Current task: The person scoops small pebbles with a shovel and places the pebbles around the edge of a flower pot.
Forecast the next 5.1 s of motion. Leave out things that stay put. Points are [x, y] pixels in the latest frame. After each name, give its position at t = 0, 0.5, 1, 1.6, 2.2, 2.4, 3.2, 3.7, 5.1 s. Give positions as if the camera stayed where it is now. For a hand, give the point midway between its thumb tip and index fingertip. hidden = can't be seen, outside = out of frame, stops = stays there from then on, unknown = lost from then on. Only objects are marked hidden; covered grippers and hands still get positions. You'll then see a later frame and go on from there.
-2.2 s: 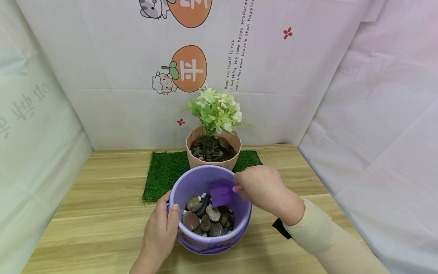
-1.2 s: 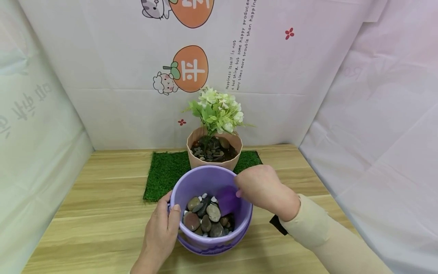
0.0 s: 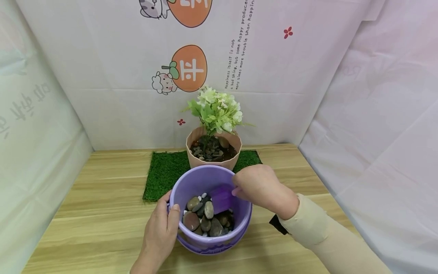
small purple shovel with pink handle: [223, 198] [220, 200] [215, 202] [210, 206] [208, 207] [208, 208] [202, 209] [202, 209] [201, 203]
cream oval pebble: [209, 210] [209, 209] [199, 213] [192, 216] [191, 217] [191, 217] [187, 214] [185, 213] [183, 207]
right hand: [243, 193] [238, 196] [235, 200] [229, 201] [227, 202] [227, 202] [221, 204] [222, 202] [223, 199]

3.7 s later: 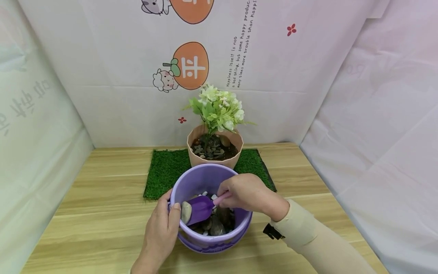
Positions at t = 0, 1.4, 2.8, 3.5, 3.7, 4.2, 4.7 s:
small purple shovel with pink handle: [203, 209] [202, 202] [206, 194] [214, 182] [217, 175] [222, 163] [226, 155]
cream oval pebble: [186, 212] [184, 206] [188, 190] [195, 177] [199, 168] [208, 154] [215, 146]
right hand: [224, 201] [224, 198] [227, 197] [238, 190] [239, 185] [241, 174] [240, 164]

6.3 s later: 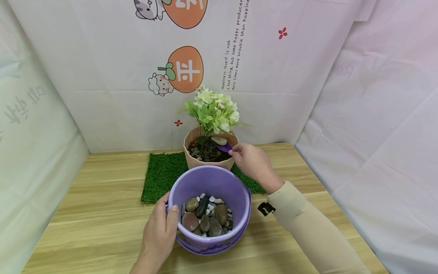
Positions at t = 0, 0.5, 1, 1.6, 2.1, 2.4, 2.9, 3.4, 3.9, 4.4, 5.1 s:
small purple shovel with pink handle: [225, 148] [226, 148] [226, 148] [226, 148] [225, 149] [226, 147] [225, 148] [227, 144] [227, 145] [228, 146] [218, 178]
right hand: [235, 152] [236, 152] [237, 151] [239, 151] [238, 152] [239, 151] [240, 152] [241, 150] [241, 151] [242, 153] [239, 184]

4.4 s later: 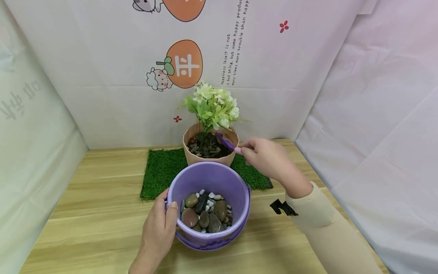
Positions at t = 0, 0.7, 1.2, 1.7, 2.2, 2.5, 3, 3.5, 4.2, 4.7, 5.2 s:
small purple shovel with pink handle: [228, 143] [217, 175] [225, 192] [230, 193] [230, 195] [230, 197] [226, 199] [223, 199] [219, 199] [213, 197] [206, 198]
brown oval pebble: [220, 209] [220, 209] [220, 209] [220, 209] [220, 209] [218, 209] [215, 208] [214, 208] [209, 207] [199, 203] [190, 202]
right hand: [242, 150] [239, 181] [244, 190] [249, 188] [248, 187] [246, 185] [240, 194] [237, 195] [233, 193] [228, 192] [224, 194]

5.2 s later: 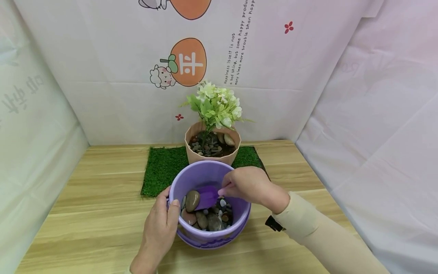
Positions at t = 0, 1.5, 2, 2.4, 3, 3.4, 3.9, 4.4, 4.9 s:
small purple shovel with pink handle: [208, 197] [202, 196] [203, 192] [201, 195] [202, 193] [208, 187] [215, 172] [221, 162] [223, 154]
brown oval pebble: [192, 200] [187, 198] [186, 192] [186, 195] [186, 191] [191, 182] [201, 165] [208, 154] [211, 148]
right hand: [226, 193] [220, 194] [223, 193] [224, 195] [226, 197] [230, 196] [236, 183] [241, 170] [238, 164]

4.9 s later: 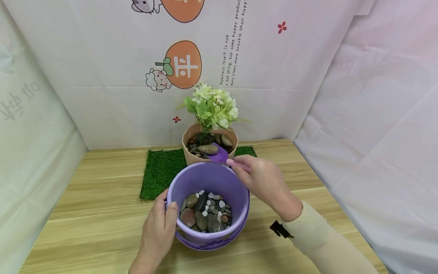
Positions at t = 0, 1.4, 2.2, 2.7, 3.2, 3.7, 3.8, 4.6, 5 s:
small purple shovel with pink handle: [220, 155] [224, 150] [225, 150] [224, 149] [226, 148] [224, 149] [223, 150] [210, 183] [215, 199]
brown oval pebble: [207, 149] [216, 142] [218, 142] [221, 144] [219, 151] stops
right hand: [235, 164] [240, 157] [242, 156] [246, 156] [247, 156] [246, 158] [245, 160] [236, 184] [235, 194]

